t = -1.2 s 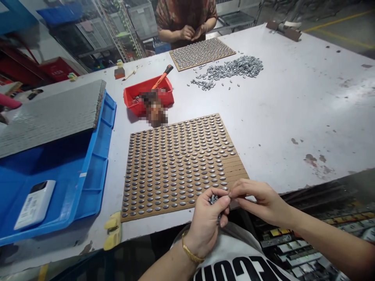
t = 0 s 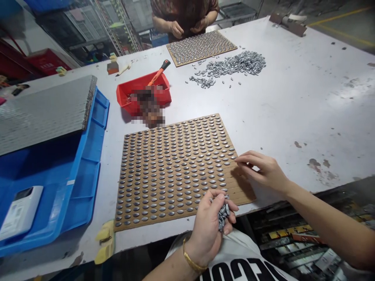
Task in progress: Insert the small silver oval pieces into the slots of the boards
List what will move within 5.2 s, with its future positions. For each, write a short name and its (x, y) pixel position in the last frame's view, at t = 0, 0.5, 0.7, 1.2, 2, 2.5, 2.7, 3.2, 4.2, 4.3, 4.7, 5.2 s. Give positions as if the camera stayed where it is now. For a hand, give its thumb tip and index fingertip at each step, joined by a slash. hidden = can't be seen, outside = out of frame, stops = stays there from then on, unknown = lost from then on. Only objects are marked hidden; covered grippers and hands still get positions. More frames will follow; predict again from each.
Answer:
handful of small silver oval pieces: (223, 215) (221, 204) (220, 202) (225, 209) (228, 210) (231, 213) (229, 213) (234, 217) (231, 222) (229, 221) (227, 222) (224, 216)
left hand: (225, 194)/(224, 196) (236, 194)/(232, 192) (236, 193)/(232, 193) (235, 193)/(234, 199) (226, 189)/(233, 192) (227, 191)/(236, 196) (229, 195)/(231, 188) (230, 193)/(229, 186) (232, 204)/(237, 199) (230, 205)/(233, 198) (227, 198)/(231, 202) (221, 195)/(230, 190)
right hand: (241, 167)/(234, 165) (241, 195)/(237, 198) (240, 198)/(232, 195) (244, 198)/(236, 196) (246, 184)/(238, 182) (233, 170)/(229, 172) (233, 169)/(230, 173) (240, 199)/(231, 200) (248, 196)/(236, 193) (248, 186)/(238, 184) (236, 176)/(228, 176) (238, 183)/(228, 179)

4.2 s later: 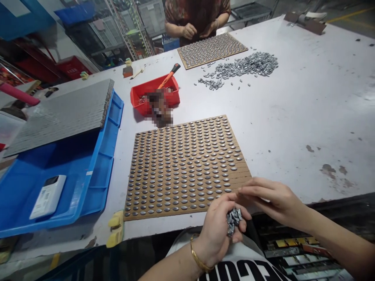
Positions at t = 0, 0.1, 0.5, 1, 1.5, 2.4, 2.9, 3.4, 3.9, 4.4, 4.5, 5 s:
handful of small silver oval pieces: (233, 220) (231, 219) (229, 220) (226, 214) (228, 216) (207, 204) (220, 214) (223, 216) (230, 224) stops
left hand: (235, 203)/(240, 198) (233, 204)/(236, 198) (230, 197)/(234, 202) (225, 193)/(234, 189) (230, 194)/(236, 196) (206, 186)/(212, 186) (220, 195)/(223, 195) (223, 197)/(230, 197) (234, 203)/(237, 196) (232, 200)/(234, 202) (233, 201)/(234, 203) (237, 206)/(236, 207)
right hand: (252, 196)/(239, 192) (252, 187)/(242, 184) (241, 176)/(233, 176) (242, 183)/(232, 178) (243, 200)/(235, 201) (252, 183)/(246, 183) (244, 181)/(235, 181) (242, 181)/(234, 181) (240, 207)/(227, 203) (240, 206)/(234, 208) (241, 206)/(237, 209) (246, 211)/(241, 214)

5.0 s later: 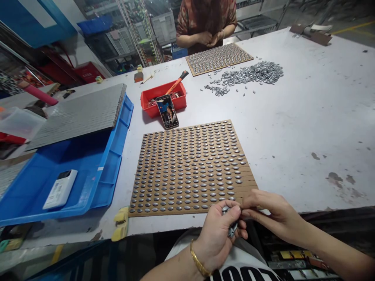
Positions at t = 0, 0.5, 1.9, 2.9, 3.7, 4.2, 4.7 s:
handful of small silver oval pieces: (231, 224) (234, 226) (236, 229) (231, 229) (218, 222) (233, 233) (231, 233)
left hand: (240, 207)/(239, 208) (242, 215)/(243, 205) (249, 218)/(247, 213) (237, 207)/(239, 208) (216, 201)/(224, 201) (232, 211)/(238, 215) (232, 210)/(234, 218)
right hand: (249, 212)/(243, 214) (259, 196)/(250, 194) (249, 191)/(240, 189) (247, 214)/(234, 208) (253, 196)/(245, 196) (247, 194)/(242, 196) (249, 200)/(240, 198)

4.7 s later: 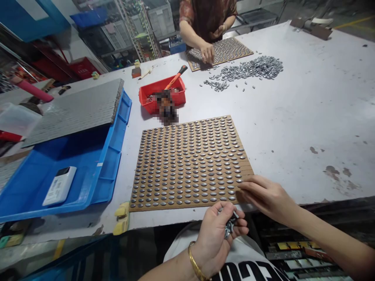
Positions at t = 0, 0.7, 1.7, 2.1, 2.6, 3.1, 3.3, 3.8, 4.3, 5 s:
handful of small silver oval pieces: (230, 224) (228, 223) (230, 224) (237, 232) (238, 232) (229, 226) (229, 222) (227, 220) (232, 230) (237, 234)
left hand: (232, 202)/(233, 210) (233, 203)/(237, 209) (231, 206)/(239, 205) (241, 210)/(245, 217) (245, 216)/(249, 216) (237, 208)/(236, 206) (237, 206)/(233, 207) (237, 209)/(234, 204) (237, 209)/(239, 213) (242, 216)/(244, 218)
right hand: (248, 193)/(240, 191) (245, 213)/(234, 208) (256, 209)/(245, 206) (258, 195)/(249, 193) (250, 194)/(240, 194) (250, 197)/(240, 195) (248, 212)/(241, 210) (247, 213)/(236, 211) (256, 216)/(244, 214) (249, 199)/(243, 200)

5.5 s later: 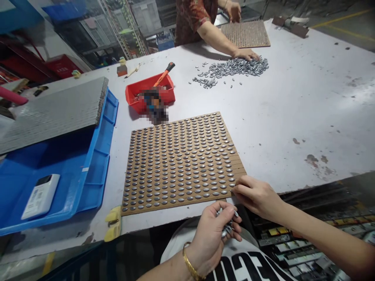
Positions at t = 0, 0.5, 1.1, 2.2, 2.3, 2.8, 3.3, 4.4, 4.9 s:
handful of small silver oval pieces: (227, 225) (220, 210) (222, 206) (225, 207) (225, 207) (218, 204) (222, 208) (223, 208) (221, 198)
left hand: (232, 206)/(233, 211) (230, 198)/(227, 197) (231, 191)/(230, 193) (225, 191)/(226, 189) (225, 190)/(226, 191) (229, 193)/(225, 195) (222, 194)/(224, 188) (228, 193)/(229, 191) (237, 192)/(232, 190)
right hand: (238, 193)/(235, 196) (240, 204)/(232, 202) (238, 194)/(228, 193) (238, 158)/(230, 158) (239, 159)/(231, 157) (236, 196)/(231, 199) (247, 173)/(239, 172) (244, 162)/(235, 161) (243, 193)/(237, 195)

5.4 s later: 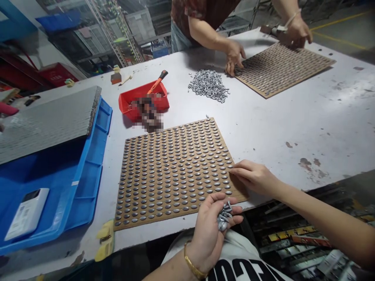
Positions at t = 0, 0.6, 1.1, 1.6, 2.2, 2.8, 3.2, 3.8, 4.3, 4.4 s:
handful of small silver oval pieces: (224, 216) (220, 214) (222, 224) (225, 223) (236, 240) (208, 225) (225, 232) (228, 235) (223, 233) (223, 233)
small silver oval piece: hidden hidden hidden hidden (232, 175) (282, 200) (237, 227) (252, 221) (234, 180) (234, 179)
left hand: (224, 201)/(224, 197) (216, 196)/(223, 191) (228, 202)/(229, 203) (226, 204)/(231, 201) (239, 217)/(244, 219) (211, 206)/(215, 203) (235, 222)/(231, 222) (232, 215)/(233, 217) (225, 213)/(229, 211) (228, 213)/(232, 210)
right hand: (239, 174)/(230, 174) (237, 191)/(225, 184) (234, 205)/(228, 205) (241, 204)/(229, 199) (237, 176)/(232, 178) (286, 205)/(285, 200) (250, 241)/(243, 230) (262, 228)/(252, 226) (241, 182)/(233, 182) (241, 181)/(234, 182)

